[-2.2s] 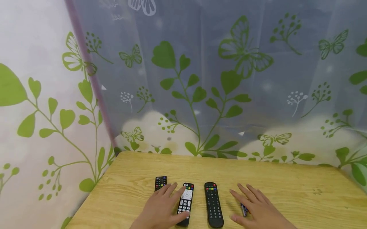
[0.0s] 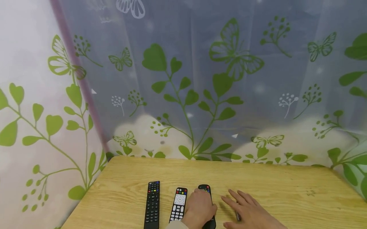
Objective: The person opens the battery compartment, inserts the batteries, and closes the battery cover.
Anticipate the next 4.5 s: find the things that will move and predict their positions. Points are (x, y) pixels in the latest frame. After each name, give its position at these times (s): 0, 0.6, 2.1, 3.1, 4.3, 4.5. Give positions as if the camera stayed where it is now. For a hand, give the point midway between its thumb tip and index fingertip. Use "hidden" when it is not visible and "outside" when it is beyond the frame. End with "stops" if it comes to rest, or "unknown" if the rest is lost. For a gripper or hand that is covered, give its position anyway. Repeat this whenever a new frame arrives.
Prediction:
black rounded remote control: (207, 207) (204, 208) (201, 201) (205, 207) (209, 207) (209, 206)
black battery cover: hidden hidden (206, 219) (209, 223) (214, 223) (214, 220)
left hand: (207, 197) (206, 195) (204, 174) (209, 183) (213, 182) (211, 180)
right hand: (222, 203) (226, 204) (206, 206) (202, 216) (207, 213) (208, 211)

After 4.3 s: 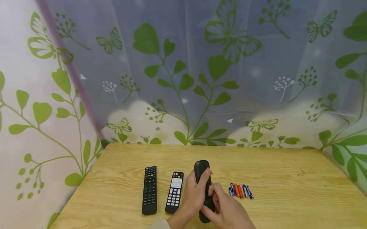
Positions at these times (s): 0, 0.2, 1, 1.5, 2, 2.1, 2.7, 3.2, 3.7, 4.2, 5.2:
black rounded remote control: (205, 191) (204, 190) (202, 192) (198, 188) stops
black battery cover: (209, 205) (209, 202) (219, 195) (258, 177) (276, 183) (275, 184) stops
blue and silver battery: (249, 192) (249, 192) (249, 192) (249, 192) (249, 192) (249, 192) (249, 192) (249, 190) (249, 188) (249, 187) (201, 202)
left hand: (208, 167) (207, 166) (203, 167) (198, 164) (200, 164) (199, 164) (199, 165) (198, 164) (195, 163) (196, 164) (197, 165)
right hand: (203, 196) (203, 194) (214, 185) (249, 170) (266, 178) (266, 180) (263, 177) (238, 182) (243, 184) (244, 184) (199, 199)

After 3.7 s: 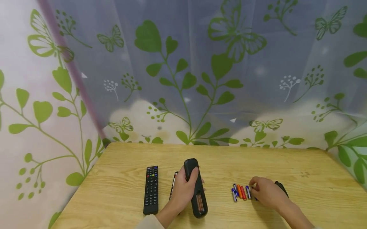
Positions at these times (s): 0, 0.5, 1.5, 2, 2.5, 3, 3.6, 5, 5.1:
blue and silver battery: (253, 190) (253, 188) (204, 204) (203, 210) (201, 208) stops
right hand: (246, 185) (247, 186) (201, 200) (199, 206) (200, 210) (206, 203) (203, 203) (212, 201) (220, 194)

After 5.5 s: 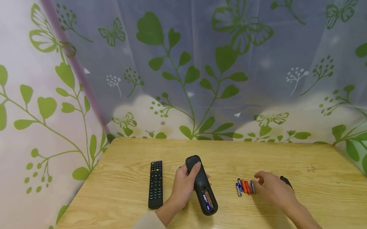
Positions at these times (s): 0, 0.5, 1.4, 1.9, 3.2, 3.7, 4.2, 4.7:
black rounded remote control: (202, 185) (203, 186) (204, 189) (207, 190) (207, 188) (207, 190) (206, 188) (204, 189)
blue and silver battery: (206, 202) (207, 203) (209, 206) (212, 208) (214, 206) (213, 209) (211, 205) (208, 207)
blue and silver battery: (252, 187) (256, 185) (211, 201) (215, 205) (217, 206) (217, 209) (214, 205) (212, 206)
right hand: (249, 177) (250, 182) (209, 194) (212, 191) (209, 195) (208, 199) (226, 191) (275, 168)

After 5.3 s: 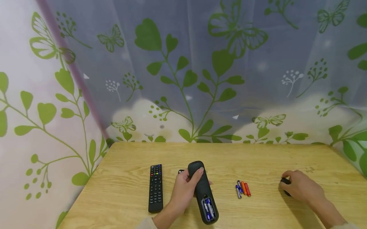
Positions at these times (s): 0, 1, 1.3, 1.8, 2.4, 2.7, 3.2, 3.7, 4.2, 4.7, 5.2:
black rounded remote control: (203, 192) (204, 192) (205, 192) (204, 192) (203, 193) (203, 194) (205, 196) (204, 195) (207, 194) (209, 197) (207, 192)
black battery cover: (286, 185) (253, 183) (222, 196) (211, 202) (212, 204) (211, 206) (211, 209) (210, 209) (214, 210) (216, 212) (215, 205)
right hand: (274, 177) (245, 173) (217, 184) (207, 195) (208, 198) (208, 198) (206, 201) (208, 194) (211, 205) (212, 207) (211, 194)

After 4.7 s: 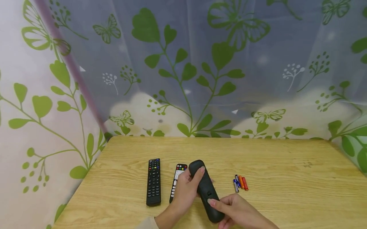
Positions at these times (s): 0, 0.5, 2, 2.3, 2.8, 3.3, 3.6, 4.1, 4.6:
black rounded remote control: (206, 191) (205, 186) (206, 178) (206, 180) (206, 180) (208, 181) (208, 183) (209, 182) (209, 180)
left hand: (204, 165) (201, 163) (199, 161) (197, 161) (197, 162) (198, 164) stops
right hand: (210, 201) (209, 188) (207, 184) (210, 183) (211, 184) (213, 184) (213, 183) (214, 182) (215, 177)

